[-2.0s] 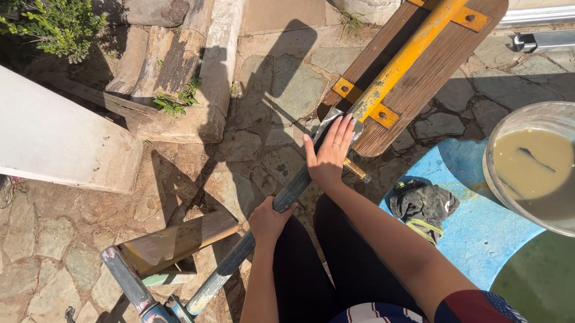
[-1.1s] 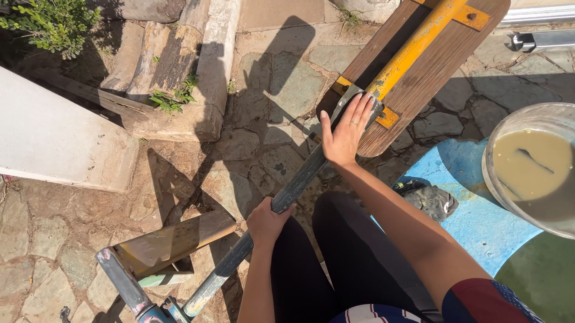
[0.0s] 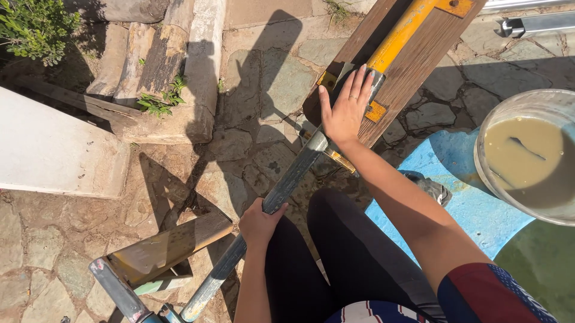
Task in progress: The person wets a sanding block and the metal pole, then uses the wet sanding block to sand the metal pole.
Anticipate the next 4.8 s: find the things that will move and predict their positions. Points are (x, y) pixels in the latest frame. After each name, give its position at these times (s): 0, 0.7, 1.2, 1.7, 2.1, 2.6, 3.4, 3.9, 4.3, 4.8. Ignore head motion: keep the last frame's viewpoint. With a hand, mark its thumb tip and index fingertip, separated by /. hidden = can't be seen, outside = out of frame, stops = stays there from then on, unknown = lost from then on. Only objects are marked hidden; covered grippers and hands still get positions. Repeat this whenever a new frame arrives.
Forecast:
dark sandpaper sheet: (358, 83) (376, 79) (364, 85) (378, 71) (348, 101) (399, 39) (344, 109) (338, 118) (346, 106) (351, 104)
left hand: (286, 205)/(264, 203) (287, 207)/(264, 203) (287, 206)/(265, 203) (286, 207)/(265, 207) (287, 207)/(265, 205) (289, 205)/(266, 215) (287, 206)/(268, 206) stops
right hand: (319, 88)/(353, 70) (327, 113)/(354, 81) (331, 122)/(346, 89) (337, 88)/(368, 57) (316, 112)/(352, 90) (358, 38)/(394, 24) (310, 150)/(331, 108) (315, 169)/(327, 119) (320, 152)/(331, 109) (324, 147)/(337, 109)

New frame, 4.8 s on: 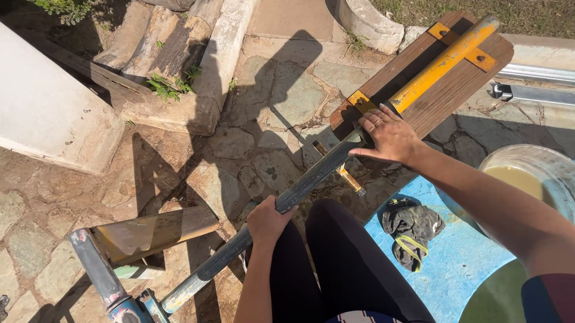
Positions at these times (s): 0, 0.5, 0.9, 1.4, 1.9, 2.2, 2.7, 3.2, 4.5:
dark sandpaper sheet: (377, 119) (361, 134) (397, 102) (369, 122) (372, 125) (365, 131) (378, 117) (362, 128) (375, 120)
left hand: (297, 208)/(275, 202) (297, 208)/(275, 203) (295, 210)/(273, 204) (290, 211)/(269, 211) (286, 208)/(268, 209) (286, 208)/(268, 209) (287, 208)/(269, 210) stops
right hand: (346, 153)/(361, 122) (334, 176)/(344, 137) (355, 142)/(374, 105) (331, 152)/(357, 113) (338, 127)/(376, 112) (334, 130)/(373, 117) (344, 119)/(381, 111) (327, 131)/(364, 121) (337, 136)/(366, 109)

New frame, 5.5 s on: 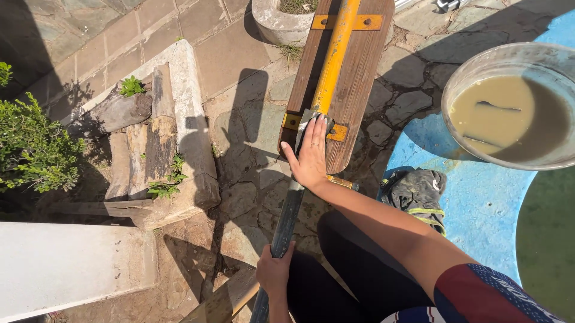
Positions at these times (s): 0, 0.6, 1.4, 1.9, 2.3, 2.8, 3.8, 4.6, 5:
dark sandpaper sheet: (314, 126) (328, 81) (309, 123) (311, 117) (311, 110) (313, 109) (312, 122) (296, 155) (308, 139)
right hand: (283, 152)/(311, 125) (290, 113)/(311, 86) (296, 159)/(299, 130) (306, 144)/(302, 121) (306, 149)/(301, 118) (307, 152)/(299, 119) (304, 166)/(298, 124) (294, 197)/(288, 155) (293, 182)/(298, 137)

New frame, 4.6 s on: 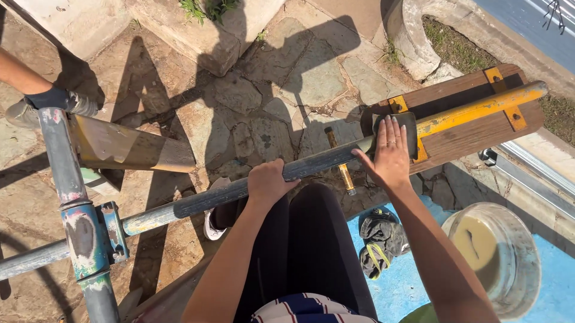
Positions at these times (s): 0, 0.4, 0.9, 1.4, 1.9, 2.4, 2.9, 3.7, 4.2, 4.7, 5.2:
dark sandpaper sheet: (394, 134) (420, 136) (376, 152) (393, 146) (362, 150) (370, 139) (382, 140) (364, 150) (376, 145) (405, 135) (431, 127)
left hand: (296, 183)/(278, 179) (296, 185)/(278, 179) (299, 181)/(278, 179) (296, 184)/(276, 179) (297, 184)/(277, 176) (297, 183)/(275, 170) stops
right hand: (351, 156)/(383, 125) (366, 146)/(410, 125) (338, 154)/(380, 143) (362, 147)/(395, 146) (343, 149)/(375, 150) (352, 138)/(385, 141) (351, 154)/(381, 129) (336, 141)/(373, 144) (340, 135)/(380, 135) (363, 123)/(407, 125) (392, 112)/(433, 115)

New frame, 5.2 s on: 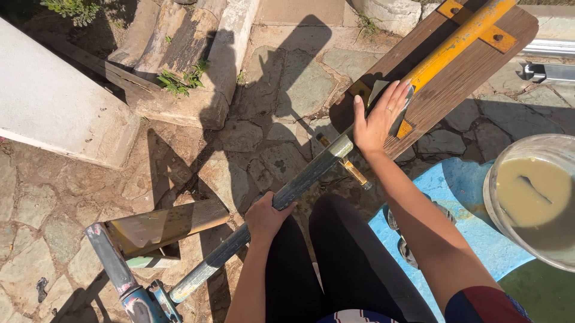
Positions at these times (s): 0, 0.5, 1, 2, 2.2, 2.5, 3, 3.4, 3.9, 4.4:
dark sandpaper sheet: (390, 99) (397, 93) (375, 119) (411, 119) (411, 119) (411, 119) (410, 83) (346, 127) (352, 134) (375, 115)
right hand: (353, 100)/(394, 82) (358, 96)/(404, 82) (339, 123)/(382, 110) (340, 153)/(353, 135) (385, 158)/(402, 146) (391, 124)/(429, 131) (388, 79)/(429, 68) (314, 139)/(332, 111) (341, 129)/(347, 115) (350, 134)/(366, 104)

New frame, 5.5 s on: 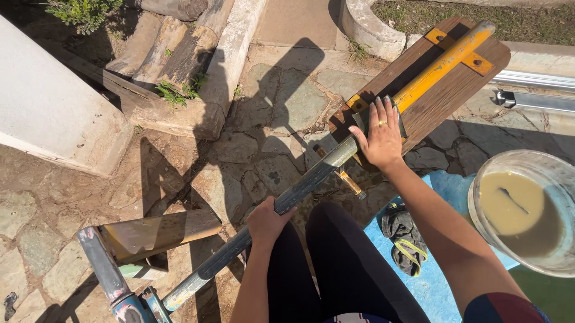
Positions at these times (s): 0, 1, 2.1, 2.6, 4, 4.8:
dark sandpaper sheet: (377, 124) (342, 146) (421, 158) (520, 230) (504, 236) (504, 236)
dark rag with yellow-green trim: (402, 234) (402, 234) (402, 234) (402, 234) (332, 180) (346, 166)
right hand: (345, 134)/(366, 109) (324, 146)/(358, 135) (417, 162)/(414, 155) (510, 214)/(544, 217) (325, 166)/(324, 137) (330, 143)/(338, 144)

